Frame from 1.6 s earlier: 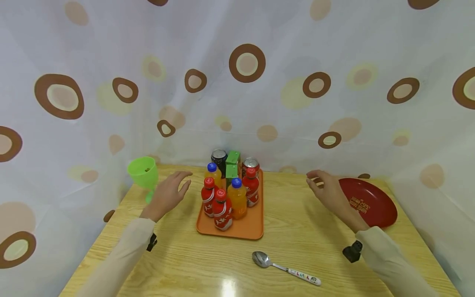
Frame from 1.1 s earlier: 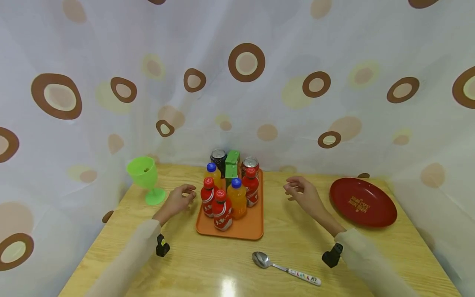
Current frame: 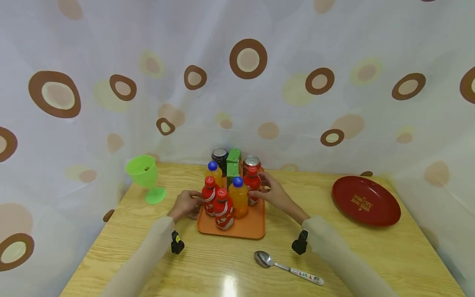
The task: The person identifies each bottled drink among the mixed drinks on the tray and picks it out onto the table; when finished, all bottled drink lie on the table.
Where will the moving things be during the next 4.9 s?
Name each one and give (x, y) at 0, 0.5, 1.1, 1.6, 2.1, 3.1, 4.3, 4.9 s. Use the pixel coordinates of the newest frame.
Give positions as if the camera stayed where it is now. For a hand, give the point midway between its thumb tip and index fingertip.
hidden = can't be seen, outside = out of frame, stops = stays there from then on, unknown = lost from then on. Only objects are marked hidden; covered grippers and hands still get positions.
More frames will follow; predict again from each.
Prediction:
red-labeled bottle with red cap: (252, 186) (253, 186) (273, 179) (285, 177) (288, 172) (285, 170) stops
right hand: (257, 181) (258, 181) (280, 173) (290, 170) (292, 168) (295, 166) (271, 181) (255, 189)

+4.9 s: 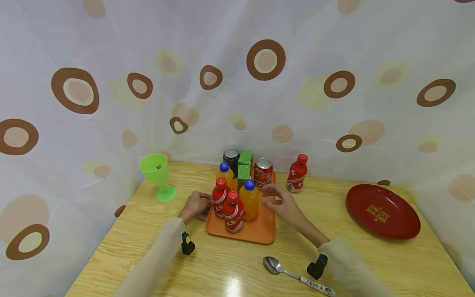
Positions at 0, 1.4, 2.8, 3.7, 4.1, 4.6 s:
orange soda bottle with blue cap: (250, 201) (262, 195) (324, 184) (322, 180) stops
right hand: (266, 193) (267, 188) (328, 176) (326, 173) (323, 170) (326, 175)

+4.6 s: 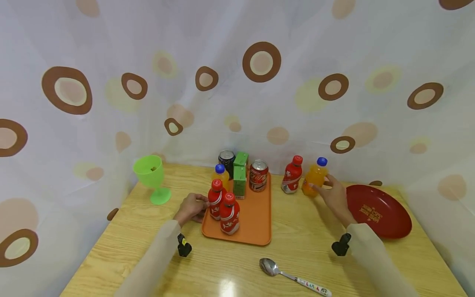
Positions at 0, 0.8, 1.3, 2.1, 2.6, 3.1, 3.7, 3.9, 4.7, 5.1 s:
red-labeled bottle with red cap: (229, 214) (229, 214) (229, 214) (229, 214) (229, 214) (229, 214) (234, 215) (238, 211) (268, 199) (285, 193)
right hand: (320, 176) (313, 183) (291, 186) (254, 197) (236, 202) (231, 205) (237, 205) (243, 201) (272, 191) (288, 185)

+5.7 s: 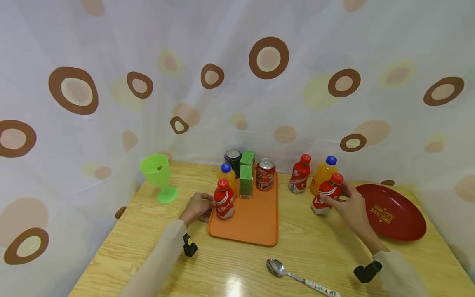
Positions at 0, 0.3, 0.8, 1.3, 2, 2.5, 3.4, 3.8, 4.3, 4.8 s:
red-labeled bottle with red cap: (328, 195) (336, 194) stops
red-labeled bottle with red cap: (224, 199) (224, 199) (224, 199) (224, 199) (224, 199) (224, 199) (224, 199) (224, 199) (224, 199) (242, 204)
right hand: (330, 184) (337, 185) (338, 186) (344, 210) (306, 201) (274, 199) (238, 188) (230, 191) (228, 192) (247, 194)

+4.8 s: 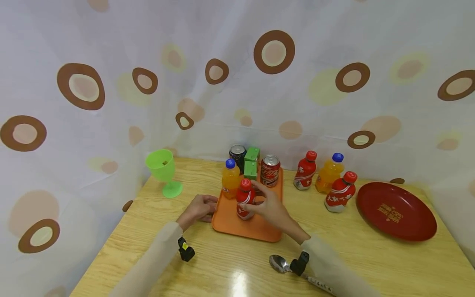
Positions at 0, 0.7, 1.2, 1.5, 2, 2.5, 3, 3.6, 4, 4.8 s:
red-labeled bottle with red cap: (246, 200) (290, 184) (307, 190) stops
right hand: (251, 190) (298, 175) (313, 181) (313, 182) (312, 181) (316, 182) (310, 171) (275, 175) (258, 168) (235, 168)

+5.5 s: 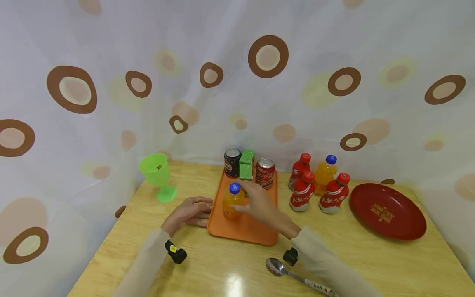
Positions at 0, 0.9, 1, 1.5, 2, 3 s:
orange soda bottle with blue cap: (234, 201) (241, 204) (243, 205) (268, 206) (309, 212) (318, 211)
right hand: (237, 192) (247, 193) (248, 194) (274, 193) (314, 199) (323, 200)

